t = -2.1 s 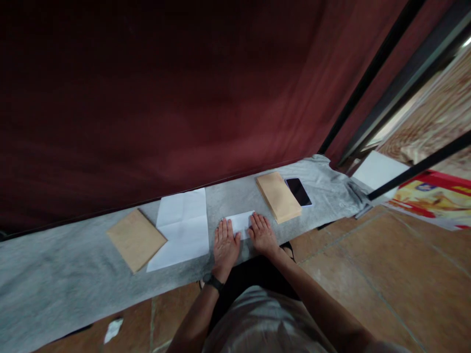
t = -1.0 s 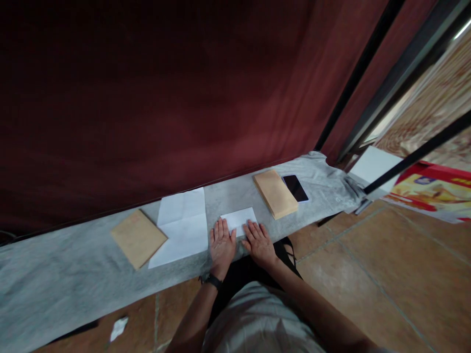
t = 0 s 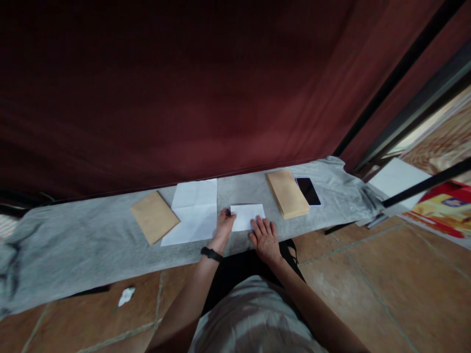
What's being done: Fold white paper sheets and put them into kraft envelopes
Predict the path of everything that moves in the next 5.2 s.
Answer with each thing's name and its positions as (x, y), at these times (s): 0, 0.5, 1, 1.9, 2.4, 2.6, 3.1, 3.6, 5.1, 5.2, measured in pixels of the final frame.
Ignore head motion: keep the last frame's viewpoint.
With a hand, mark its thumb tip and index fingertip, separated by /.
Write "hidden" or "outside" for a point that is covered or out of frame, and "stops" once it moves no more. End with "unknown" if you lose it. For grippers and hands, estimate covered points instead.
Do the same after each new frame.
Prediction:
folded white paper: (247, 217) (245, 215) (247, 229) (250, 218) stops
kraft envelope: (155, 217) (155, 217) (155, 217) (151, 217) (146, 238) (185, 228) (208, 235) (220, 236) (239, 250) (235, 250)
left hand: (236, 215)/(235, 212) (229, 208)/(231, 208) (233, 219)/(232, 221) (154, 230)/(140, 230) (159, 249)/(148, 257) (203, 242)/(193, 253) (223, 249)/(217, 252) (232, 253)/(231, 222) (234, 271)/(240, 239) (240, 272)/(246, 241)
right hand: (252, 234)/(252, 222) (260, 221)/(255, 217) (258, 220)/(258, 217) (266, 220)/(266, 218) (267, 217)/(269, 208) (246, 224)/(246, 218) (232, 238)/(227, 235) (250, 235)/(244, 230) (254, 250)/(254, 243) (249, 249)/(249, 243)

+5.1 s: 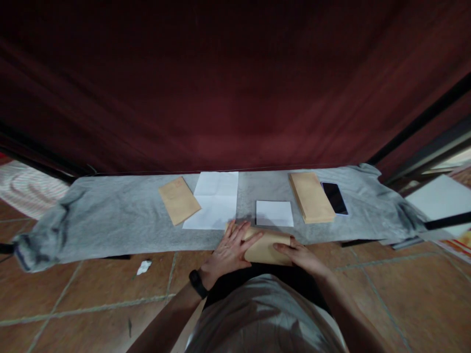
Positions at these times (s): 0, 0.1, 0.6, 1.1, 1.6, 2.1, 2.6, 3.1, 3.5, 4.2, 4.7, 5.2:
kraft envelope: (260, 245) (255, 244) (235, 227) (231, 226) (227, 228) (227, 227) (228, 225) (229, 224) (230, 222) (244, 221) (248, 220) (253, 207)
left hand: (251, 265)/(262, 235) (257, 267)/(268, 238) (242, 239)/(243, 211) (241, 236)/(237, 208) (241, 235)/(235, 208) (240, 237)/(237, 210) (239, 234)/(235, 208) (239, 234)/(235, 206) (239, 233)/(236, 206) (251, 233)/(250, 206) (257, 234)/(258, 207) (251, 225)/(256, 224)
right hand: (276, 248)/(274, 241) (271, 246)/(269, 241) (285, 221)/(283, 215) (285, 218)/(287, 216) (296, 215)/(299, 218) (294, 218)/(296, 222) (294, 217)/(296, 220) (294, 216)/(298, 224) (295, 217)/(298, 223) (276, 220)/(275, 223) (275, 222)/(273, 225) (281, 216)/(278, 221)

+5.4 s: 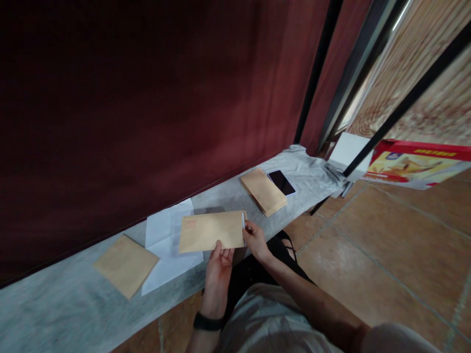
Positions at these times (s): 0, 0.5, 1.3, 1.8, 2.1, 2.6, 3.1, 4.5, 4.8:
kraft envelope: (212, 231) (216, 229) (224, 220) (225, 220) (227, 215) (223, 218) stops
left hand: (221, 242)/(220, 235) (222, 240)/(221, 236) (241, 243)/(235, 238) (244, 243)/(234, 236) (238, 240)/(230, 231) (228, 244)/(217, 232) (229, 204)/(226, 196) (235, 257)/(234, 243) (235, 256)/(234, 243)
right hand: (238, 228)/(237, 231) (244, 227)/(247, 211) (245, 227)/(246, 227) (244, 229)/(244, 228) (246, 226)/(245, 228) (245, 236)/(236, 231) (245, 237)/(236, 230) (240, 237)/(232, 233) (230, 234)/(222, 226)

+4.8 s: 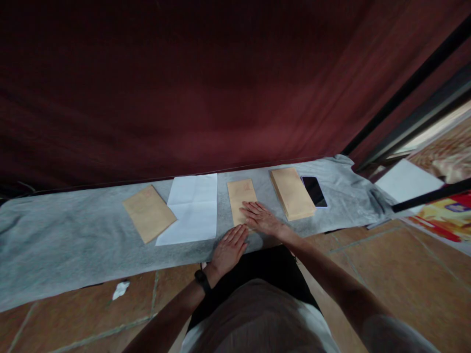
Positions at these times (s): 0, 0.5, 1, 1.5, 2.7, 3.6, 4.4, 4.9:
left hand: (246, 245)/(249, 233) (244, 244)/(249, 232) (245, 240)/(250, 233) (248, 215)/(248, 203) (242, 230)/(243, 226) (248, 243)/(251, 228) (248, 243)/(249, 228) (256, 210)/(258, 199)
right hand: (246, 222)/(241, 212) (244, 202)/(242, 191) (255, 237)/(248, 225) (255, 237)/(248, 227) (258, 233)/(251, 225) (251, 244)/(249, 230) (254, 242)/(252, 229) (254, 241)/(252, 228)

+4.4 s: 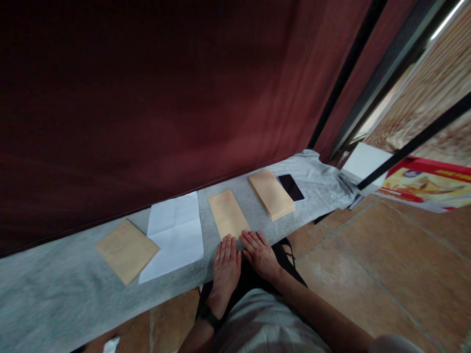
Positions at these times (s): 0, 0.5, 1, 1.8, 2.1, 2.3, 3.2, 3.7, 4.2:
left hand: (237, 254)/(236, 239) (240, 219)/(240, 207) (241, 240)/(243, 226) (229, 250)/(227, 240) (225, 240)/(218, 230) (231, 234)/(223, 225) (236, 238)/(229, 233) (234, 217)/(232, 208) (241, 210)/(238, 200)
right hand: (243, 252)/(239, 239) (243, 250)/(238, 238) (241, 252)/(236, 238) (245, 247)/(239, 236) (243, 245)/(239, 236) (243, 241)/(240, 236) (247, 243)/(243, 242) (244, 250)/(236, 238) (243, 250)/(236, 237)

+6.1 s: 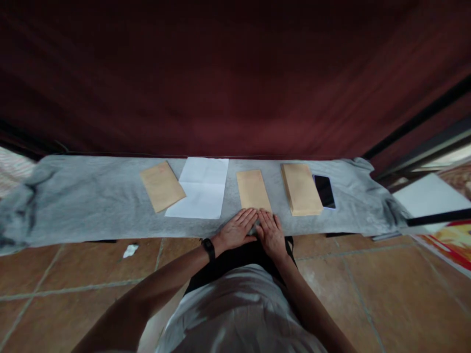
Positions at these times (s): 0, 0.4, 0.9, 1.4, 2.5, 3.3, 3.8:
kraft envelope: (254, 193) (255, 193) (255, 192) (284, 179) (303, 189) stops
creased white paper sheet: (201, 186) (201, 186) (201, 186) (201, 186) (200, 188) (239, 203) (244, 197)
left hand: (258, 240)/(259, 217) (248, 239)/(251, 218) (248, 223)/(251, 215) (239, 222)/(242, 210) (215, 217)/(219, 213) (219, 201)/(217, 198) (222, 193)/(219, 196)
right hand: (258, 228)/(258, 213) (268, 225)/(267, 212) (269, 210)/(271, 209) (296, 203)/(300, 199) (318, 207)/(327, 210) (264, 205)/(266, 201) (264, 192)/(267, 196)

